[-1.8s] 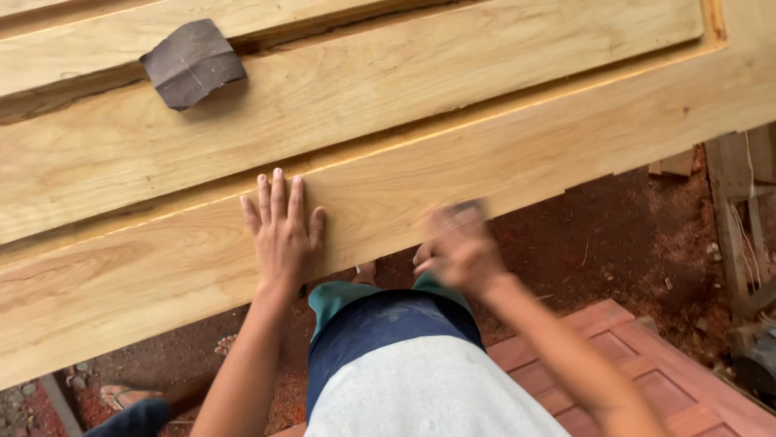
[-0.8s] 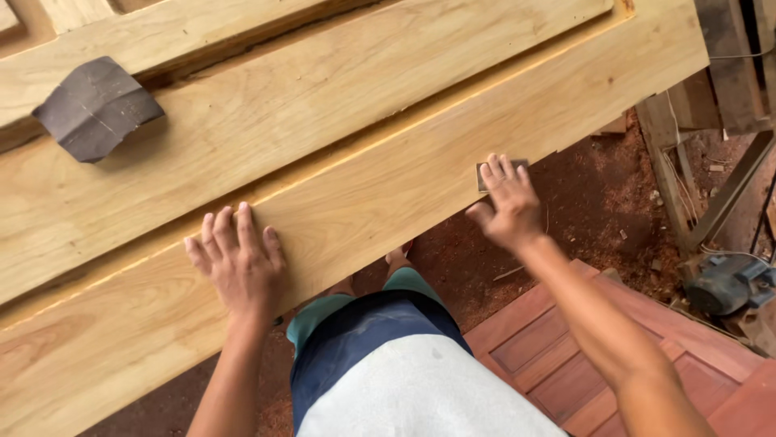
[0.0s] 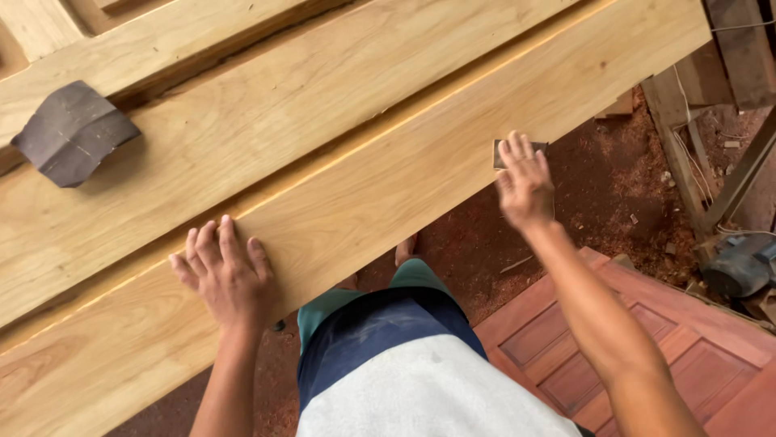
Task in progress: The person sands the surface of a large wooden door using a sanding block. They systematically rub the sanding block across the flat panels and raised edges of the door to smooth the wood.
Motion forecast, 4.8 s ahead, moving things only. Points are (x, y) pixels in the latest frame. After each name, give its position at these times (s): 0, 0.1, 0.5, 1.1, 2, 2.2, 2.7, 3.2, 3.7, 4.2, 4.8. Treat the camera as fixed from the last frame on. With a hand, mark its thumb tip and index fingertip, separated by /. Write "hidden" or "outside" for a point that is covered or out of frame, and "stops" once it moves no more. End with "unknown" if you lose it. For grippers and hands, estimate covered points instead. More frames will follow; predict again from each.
small dark rectangular sanding block: (519, 154) (483, 181) (501, 174) (463, 206) (567, 150) (552, 153) (611, 108) (566, 140) (441, 198) (438, 204) (520, 144)
left hand: (256, 241)/(228, 218) (259, 237)/(232, 215) (302, 208)/(280, 188) (295, 208)/(275, 190) (296, 202)/(272, 191) (297, 202)/(273, 191) (296, 204)/(274, 193) (296, 205)/(273, 193) (288, 208)/(267, 193) (280, 210)/(261, 195) (538, 169)/(548, 133)
right hand: (472, 186)/(477, 155) (441, 205)/(454, 171) (459, 207)/(472, 169) (452, 232)/(445, 226) (549, 156)/(542, 145) (548, 163)/(529, 157) (567, 141)/(566, 127) (525, 178)/(532, 134) (442, 251)/(435, 201) (441, 257)/(427, 205) outside

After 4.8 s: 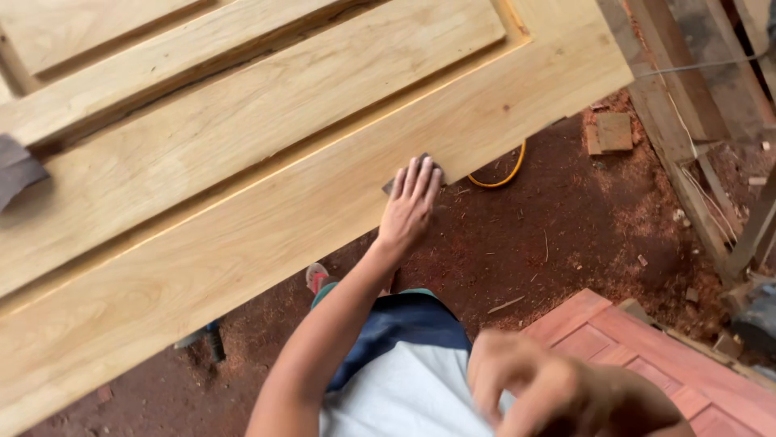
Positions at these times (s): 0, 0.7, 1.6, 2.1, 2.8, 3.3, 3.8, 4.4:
small dark rectangular sanding block: (412, 180) (346, 219) (378, 186) (351, 213) (422, 166) (411, 155) (421, 146) (297, 205)
left hand: (434, 204)/(437, 168) (361, 238)/(377, 208) (416, 220)/(411, 172) (404, 234)/(391, 193) (464, 191)/(447, 171) (448, 200)/(428, 156) (457, 189)/(439, 143) (358, 226)/(340, 188)
right hand: (547, 435)/(522, 429) (651, 387)/(580, 415) (508, 90)/(513, 94) stops

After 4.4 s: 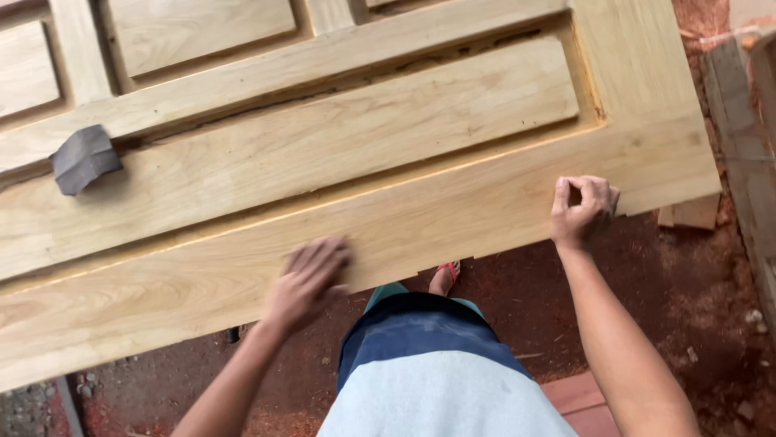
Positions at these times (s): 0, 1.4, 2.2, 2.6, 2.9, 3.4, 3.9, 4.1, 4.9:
small dark rectangular sanding block: (320, 257) (354, 256) (424, 233) (389, 240) (294, 291) (293, 291) (373, 258) (456, 233) (312, 257)
left hand: (372, 289)/(363, 252) (384, 293)/(388, 254) (451, 289)/(441, 235) (424, 296)/(412, 242) (349, 321)/(335, 276) (354, 329)/(333, 275) (360, 273)/(345, 234) (268, 229)/(241, 207) (249, 224)/(237, 213)
right hand: (562, 186)/(567, 188) (565, 180)/(566, 185) (563, 180)/(565, 183) (559, 179)/(563, 181) (559, 179)/(562, 183) (566, 177)/(565, 184) (407, 256)/(412, 223) (459, 254)/(450, 225) (319, 292)/(305, 251)

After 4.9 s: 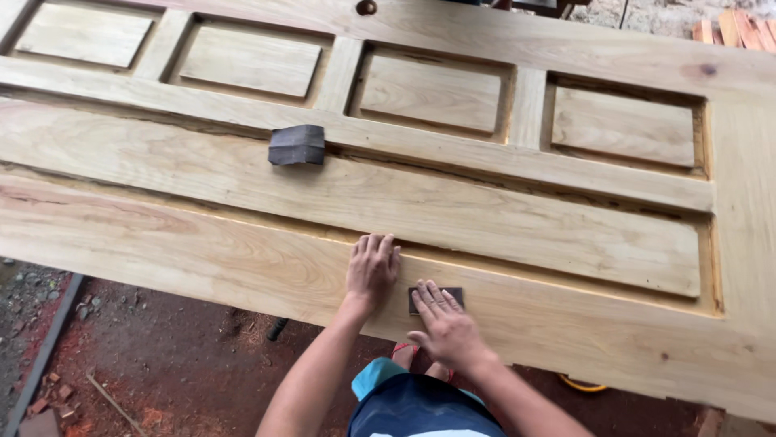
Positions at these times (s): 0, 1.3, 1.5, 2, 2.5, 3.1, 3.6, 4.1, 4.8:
small dark rectangular sanding block: (435, 301) (468, 275) (520, 291) (556, 293) (576, 303) (477, 284) (450, 272) (432, 269) (577, 296)
left hand: (398, 248)/(391, 234) (389, 243)/(386, 245) stops
right hand: (421, 334)/(428, 292) (438, 317)/(450, 283) (486, 319)/(494, 281) (511, 314)/(521, 279) (528, 319)/(535, 287) (445, 309)/(460, 272) (419, 304)/(433, 266) (409, 304)/(419, 266) (532, 316)/(536, 285)

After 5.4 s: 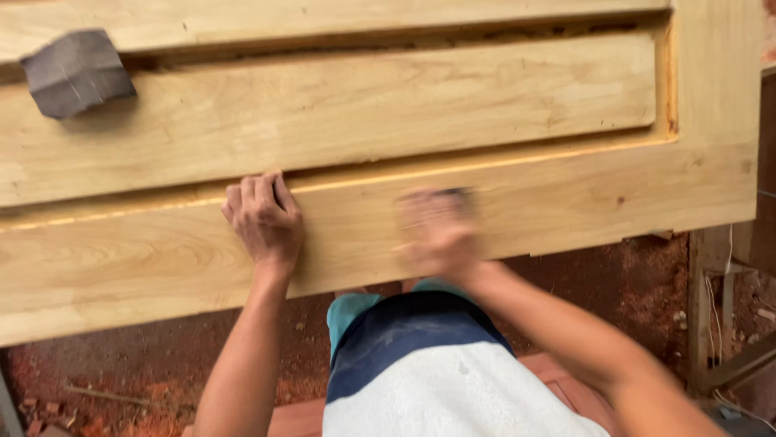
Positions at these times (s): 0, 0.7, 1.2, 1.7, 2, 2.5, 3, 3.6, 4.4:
small dark rectangular sanding block: (440, 205) (478, 217) (510, 209) (561, 226) (416, 220) (477, 183) (596, 183) (544, 196) (495, 199)
left hand: (277, 183)/(278, 180) (276, 183)/(277, 179) (279, 185)/(279, 183) (280, 184)/(279, 183) (293, 186)/(287, 186) (290, 190)/(287, 190) (282, 187)/(276, 196) (527, 222)/(552, 208) (496, 218)/(510, 196)
right hand: (410, 243)/(414, 201) (446, 259)/(440, 220) (472, 249)/(471, 211) (516, 248)/(517, 222) (403, 252)/(401, 214) (444, 214)/(449, 177) (556, 195)/(558, 175) (626, 197)/(635, 179) (744, 175)/(739, 168)

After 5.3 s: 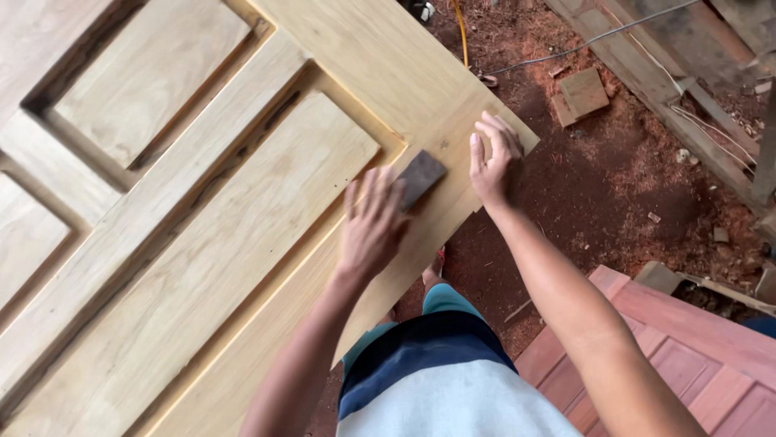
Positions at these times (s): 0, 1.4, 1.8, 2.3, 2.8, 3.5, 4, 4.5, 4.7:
small dark rectangular sanding block: (417, 181) (415, 173) (457, 104) (410, 182) (469, 101) (453, 120) (338, 252) (385, 181) (313, 268)
left hand: (403, 220)/(398, 182) (275, 180)/(238, 163) (274, 179)/(238, 164) (273, 179)/(237, 162) (275, 181)/(239, 165) (274, 180)/(237, 164) (276, 181)/(239, 164) (278, 188)/(241, 165) (272, 193)/(245, 169)
right hand: (468, 137)/(470, 127) (409, 184)/(411, 149) (435, 136)/(443, 97) (410, 182)/(409, 143) (437, 135)/(448, 98) (420, 151)/(431, 116) (347, 262)/(339, 228) (362, 216)/(368, 183) (323, 271)/(317, 236)

